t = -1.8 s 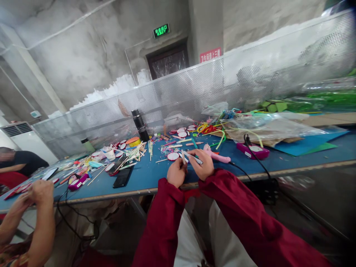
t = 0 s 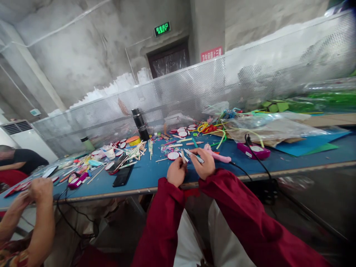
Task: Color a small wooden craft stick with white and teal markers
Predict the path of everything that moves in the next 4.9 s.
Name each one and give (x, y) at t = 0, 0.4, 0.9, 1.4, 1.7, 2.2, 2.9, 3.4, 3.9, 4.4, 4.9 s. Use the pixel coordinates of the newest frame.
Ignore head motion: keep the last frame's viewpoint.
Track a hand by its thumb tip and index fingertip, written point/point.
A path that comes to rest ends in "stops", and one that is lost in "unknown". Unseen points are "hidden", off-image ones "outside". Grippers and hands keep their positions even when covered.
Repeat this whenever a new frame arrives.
white marker: (195, 156) (192, 153) (187, 154) (184, 156) stops
teal marker: (195, 142) (195, 142) (195, 142) (195, 142) (195, 142) (195, 142) hidden hidden hidden hidden (196, 161)
right hand: (192, 154)/(189, 154) (190, 155)/(187, 150) (186, 162)/(185, 151) (185, 160)/(183, 157) (187, 161)/(183, 157) (186, 157)/(186, 159) (193, 140)/(195, 141) (189, 127)/(190, 123) unknown

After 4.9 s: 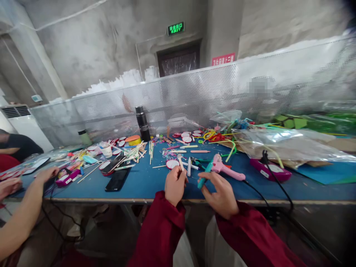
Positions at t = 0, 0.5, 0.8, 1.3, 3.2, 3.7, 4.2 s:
small wooden craft stick: (181, 165) (187, 166) (186, 167) (186, 170) hidden (186, 170) (186, 169)
teal marker: (205, 175) (212, 179) (211, 179) (207, 178) (198, 180) stops
left hand: (186, 170)/(186, 175) (191, 174)/(191, 179) stops
right hand: (203, 181)/(199, 176) (206, 177)/(202, 169) (204, 178)/(199, 171) (201, 176)/(198, 172) (193, 175)/(194, 177) stops

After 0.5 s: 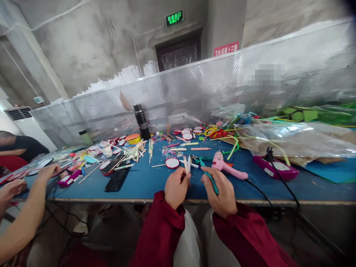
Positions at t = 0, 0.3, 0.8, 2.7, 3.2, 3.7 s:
teal marker: (211, 180) (210, 181) (206, 179) (196, 181) stops
right hand: (205, 177)/(201, 169) (203, 179)/(197, 172) (199, 177)/(196, 172) (191, 176)/(192, 177) stops

